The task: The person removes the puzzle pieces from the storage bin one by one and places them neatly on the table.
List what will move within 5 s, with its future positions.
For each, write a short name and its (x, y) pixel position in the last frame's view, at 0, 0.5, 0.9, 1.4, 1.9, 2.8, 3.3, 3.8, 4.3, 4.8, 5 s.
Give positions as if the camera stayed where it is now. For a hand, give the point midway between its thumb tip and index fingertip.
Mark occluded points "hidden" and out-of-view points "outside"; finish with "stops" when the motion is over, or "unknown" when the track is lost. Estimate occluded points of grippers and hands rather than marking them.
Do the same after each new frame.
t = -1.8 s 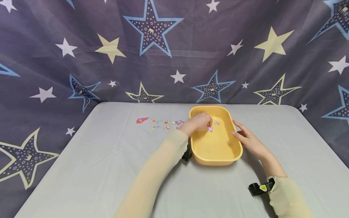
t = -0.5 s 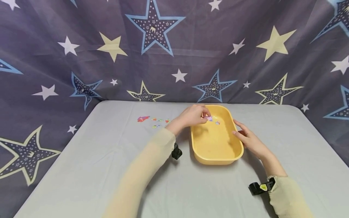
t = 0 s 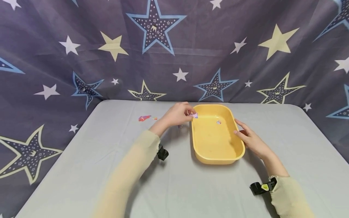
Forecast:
lilac and white puzzle piece: (195, 116) (178, 116) (165, 118) (153, 119) (149, 122) (149, 124) hidden hidden hidden hidden (148, 125)
left hand: (190, 115) (174, 115) (162, 118) (150, 119) (146, 122) (146, 124) (148, 121) (161, 116) (178, 112) (192, 110) (198, 110)

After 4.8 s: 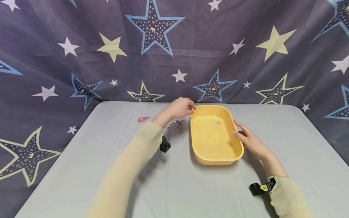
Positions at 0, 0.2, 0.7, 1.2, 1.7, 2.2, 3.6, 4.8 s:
left hand: (191, 110) (197, 111) (211, 111) (217, 112) (216, 117) (216, 122) (214, 114) (196, 108)

